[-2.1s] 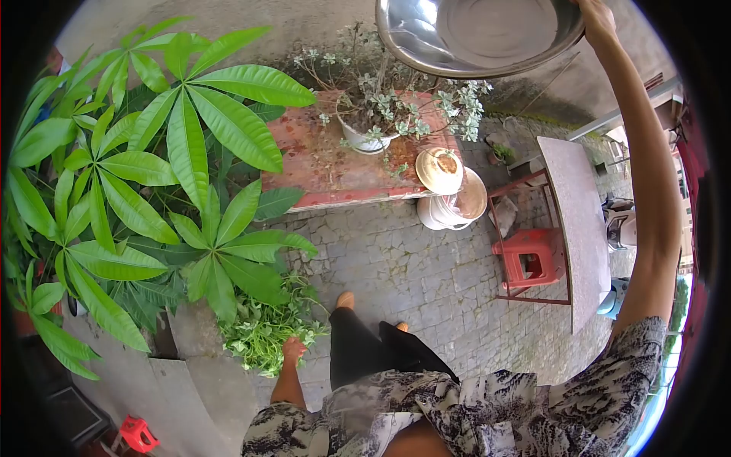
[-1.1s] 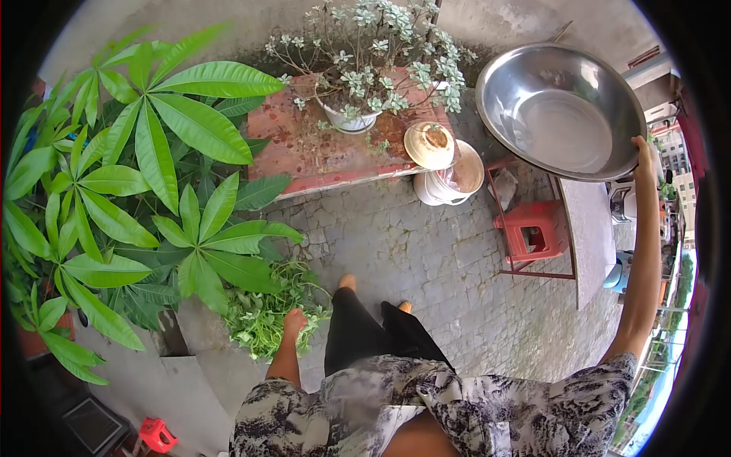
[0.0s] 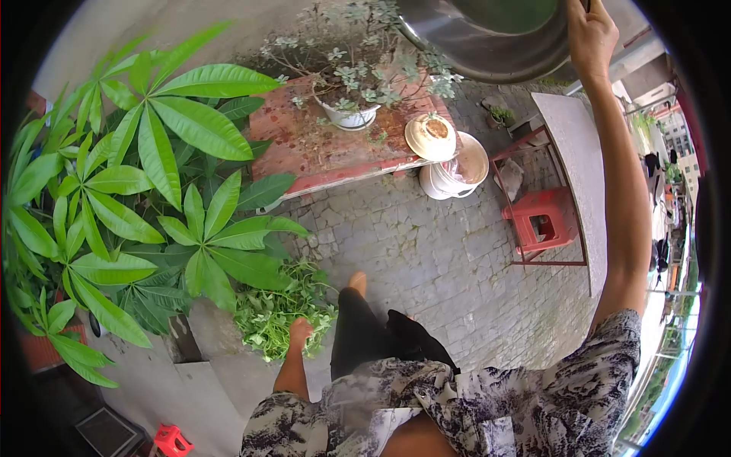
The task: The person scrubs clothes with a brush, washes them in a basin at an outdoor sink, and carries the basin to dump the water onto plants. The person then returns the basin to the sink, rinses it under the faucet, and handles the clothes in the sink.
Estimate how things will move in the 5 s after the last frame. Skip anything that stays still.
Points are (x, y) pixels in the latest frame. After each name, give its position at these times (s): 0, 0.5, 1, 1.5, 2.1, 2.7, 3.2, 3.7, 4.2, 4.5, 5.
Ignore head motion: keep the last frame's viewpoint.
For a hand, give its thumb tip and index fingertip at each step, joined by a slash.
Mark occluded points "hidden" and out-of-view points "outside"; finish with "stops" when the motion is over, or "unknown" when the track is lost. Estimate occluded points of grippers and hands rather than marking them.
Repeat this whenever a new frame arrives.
stainless steel basin: (491, 29) (515, 298) (414, 415) outside (343, 456) outside outside outside outside outside outside
left hand: (305, 319)/(307, 318) (334, 303)/(334, 305) (407, 351)/(403, 350) (443, 363)/(440, 359) (487, 455)/(486, 452) outside outside outside outside outside outside
right hand: outside (534, 350)/(541, 343) outside outside (326, 456)/(320, 455) outside outside outside outside outside outside

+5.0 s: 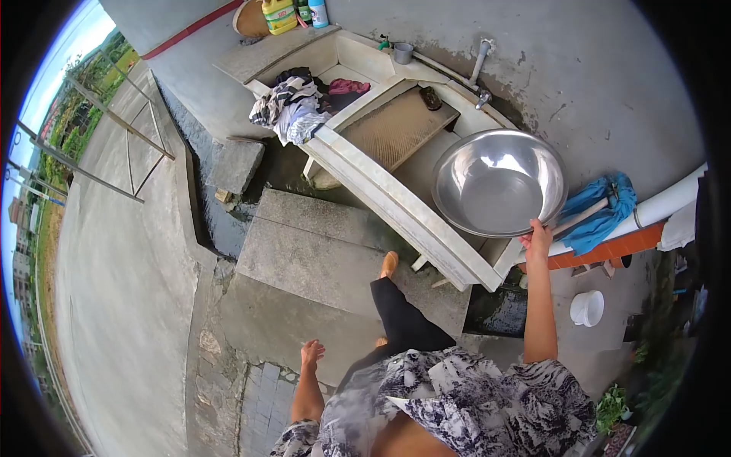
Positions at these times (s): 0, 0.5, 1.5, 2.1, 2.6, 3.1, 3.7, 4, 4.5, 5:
stainless steel basin: (499, 183) (455, 177) (458, 175) (458, 175) (458, 175) (458, 175) (451, 183) (465, 178) (459, 180) (459, 178)
small gray cup: (403, 53) (403, 53) (381, 42) (306, 24) (315, 26) stops
chrome faucet handle: (484, 98) (484, 98) (491, 109) (498, 118) (492, 111) (490, 102) stops
left hand: (317, 341)/(318, 339) (295, 215)/(297, 213) (382, 49)/(379, 27) (313, 27)/(295, 21) (308, 32)/(290, 22) (355, 61)/(365, 46) (400, 132)/(398, 118) stops
right hand: (532, 219)/(533, 217) (486, 213)/(487, 222) (502, 103)/(499, 106) (509, 114)/(504, 114) (504, 105)/(496, 106) (498, 100)/(492, 100) (467, 219)/(473, 228) (489, 216)/(487, 226) (472, 221)/(468, 232) (486, 210)/(510, 210)

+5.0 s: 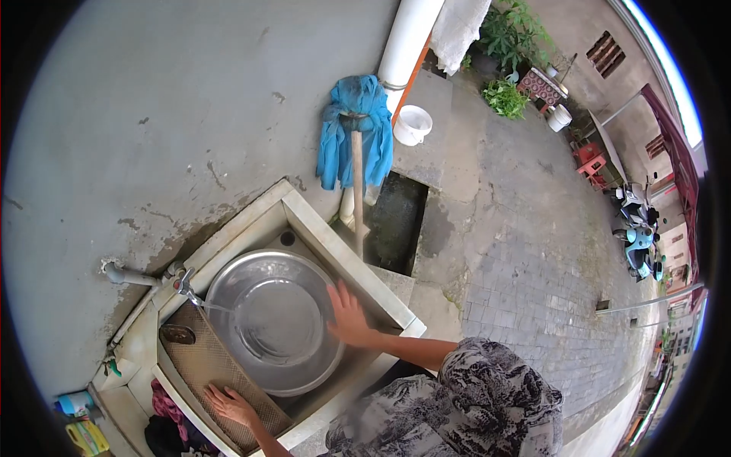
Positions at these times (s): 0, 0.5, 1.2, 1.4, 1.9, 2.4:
left hand: (224, 388)/(208, 385) (225, 387)/(208, 384) (226, 388)/(207, 387) (226, 388)/(208, 387) (222, 409)/(205, 406) outside
right hand: (329, 322)/(331, 287) (237, 309)/(237, 313) (220, 302)/(223, 303) (269, 328)/(259, 306) (269, 408)/(249, 394) outside

